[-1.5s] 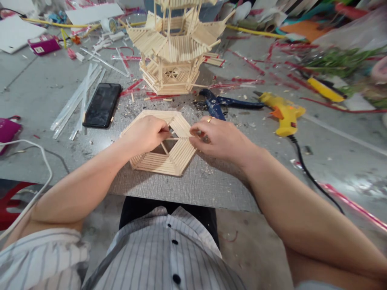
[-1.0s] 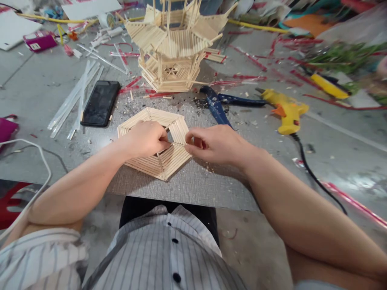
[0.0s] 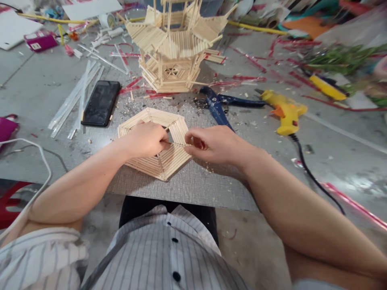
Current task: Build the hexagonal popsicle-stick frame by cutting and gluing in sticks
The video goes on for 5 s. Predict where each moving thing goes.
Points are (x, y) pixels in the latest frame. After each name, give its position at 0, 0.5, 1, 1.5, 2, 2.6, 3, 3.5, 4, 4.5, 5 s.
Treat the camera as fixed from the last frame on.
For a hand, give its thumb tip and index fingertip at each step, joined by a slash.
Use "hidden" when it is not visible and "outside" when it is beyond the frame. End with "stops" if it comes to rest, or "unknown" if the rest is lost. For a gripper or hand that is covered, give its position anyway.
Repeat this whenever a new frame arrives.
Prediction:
hexagonal wooden stick frame: (156, 143) (156, 143) (148, 129) (149, 136) (158, 144) (160, 145) (160, 145) (160, 145) (160, 145) (158, 144) (157, 135)
short wooden stick: (172, 143) (173, 145) (172, 142) (171, 138) (169, 134) hidden hidden hidden hidden (167, 135) (169, 134)
left hand: (165, 145)/(164, 151) (167, 148)/(166, 150) (156, 135)/(153, 138) (156, 141)/(154, 145) (163, 144)/(160, 147) (171, 149)/(166, 155) (169, 151)/(164, 158) (167, 150)/(165, 155) (168, 150)/(165, 155) (161, 141)/(158, 146) (160, 130)/(157, 134)
right hand: (187, 148)/(188, 146) (189, 152)/(190, 149) (187, 143)/(173, 135) (185, 136)/(175, 126) (186, 139)/(177, 136) (186, 141)/(178, 137) (185, 142)/(177, 137) (185, 142)/(177, 137) (186, 142)/(177, 137) (185, 141)/(180, 140) (188, 136)/(184, 137)

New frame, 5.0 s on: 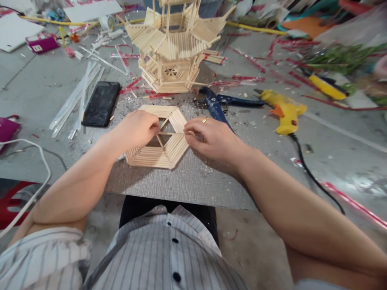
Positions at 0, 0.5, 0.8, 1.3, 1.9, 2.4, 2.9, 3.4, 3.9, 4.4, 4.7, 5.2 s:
yellow hot glue gun: (285, 110) (285, 110) (285, 110) (285, 110) (285, 110) (285, 110) (285, 110) (285, 110) (285, 110) (303, 82) (314, 64) (272, 69)
blue-handled cutters: (214, 103) (214, 103) (214, 103) (214, 103) (214, 103) (214, 103) (214, 103) (216, 106) (204, 103) stops
short wooden stick: (169, 134) (172, 134) (169, 134) (169, 133) (169, 134) (169, 134) (169, 134) (169, 116) (161, 112) (156, 99) stops
left hand: (159, 130)/(157, 134) (166, 136)/(165, 139) (164, 135)/(161, 138) (164, 136)/(161, 139) (164, 135)/(162, 139) (164, 135)/(163, 140) (165, 135)/(163, 138) (169, 122)/(165, 128) (162, 111)/(158, 118) (157, 105)/(157, 110) stops
right hand: (187, 136)/(183, 136) (182, 160)/(174, 161) (183, 142)/(180, 139) (183, 144)/(178, 139) (183, 145)/(178, 138) (183, 145)/(178, 138) (188, 136)/(184, 133) (212, 119)/(218, 121) (211, 108)/(213, 114) unknown

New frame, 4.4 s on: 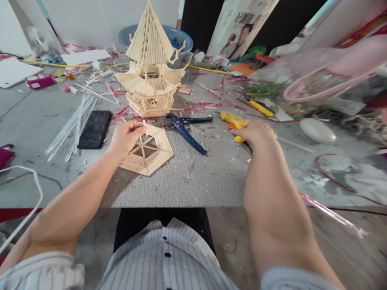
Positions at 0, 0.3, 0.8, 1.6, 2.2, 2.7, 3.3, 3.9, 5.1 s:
yellow hot glue gun: (241, 110) (245, 99) (209, 109) (179, 140) (178, 144) stops

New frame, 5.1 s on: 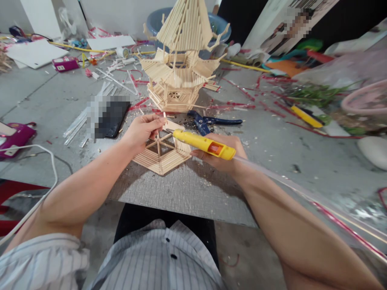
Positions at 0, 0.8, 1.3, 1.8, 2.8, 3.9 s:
yellow hot glue gun: (204, 144) (206, 143) (206, 143) (217, 132) (220, 128) (220, 128)
short wooden stick: (165, 118) (165, 118) (166, 118) (169, 121) (175, 123) (175, 124)
left hand: (167, 120)/(162, 127) (166, 121)/(163, 127) (167, 121)/(162, 127) (169, 125)/(166, 129) (172, 132)/(170, 136) (171, 132)/(169, 136)
right hand: (189, 153)/(202, 152) (190, 151)/(208, 152) (190, 152)/(206, 153) (199, 142)/(206, 145) (207, 134)/(208, 143) (208, 134)/(211, 144)

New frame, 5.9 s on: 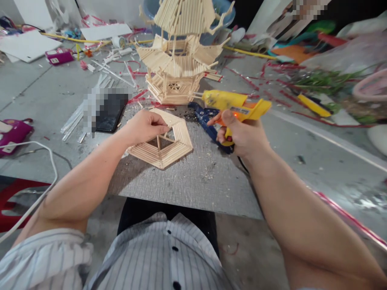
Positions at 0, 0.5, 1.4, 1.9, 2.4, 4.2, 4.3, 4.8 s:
yellow hot glue gun: (235, 106) (289, 94) hidden hidden (284, 105) hidden (276, 92) (247, 101)
short wooden stick: (169, 128) (169, 139) (168, 143) (168, 143) stops
left hand: (167, 131)/(163, 134) (166, 144)/(163, 146) (166, 145)/(164, 147) (167, 145)/(164, 146) (167, 145)/(163, 148) stops
right hand: (218, 110)/(218, 119) (274, 100)/(281, 101) unknown

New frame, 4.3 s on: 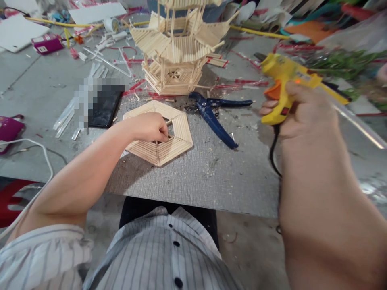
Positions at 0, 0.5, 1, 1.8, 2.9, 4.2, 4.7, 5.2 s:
yellow hot glue gun: (288, 77) (256, 88) (225, 114) (214, 124) (213, 125) (215, 123) (207, 134) (200, 144)
right hand: (279, 90)/(277, 86) (247, 102)/(246, 96) (216, 127)/(225, 131) (207, 137)/(211, 131) (205, 137)/(203, 133) (206, 137)/(212, 133) unknown

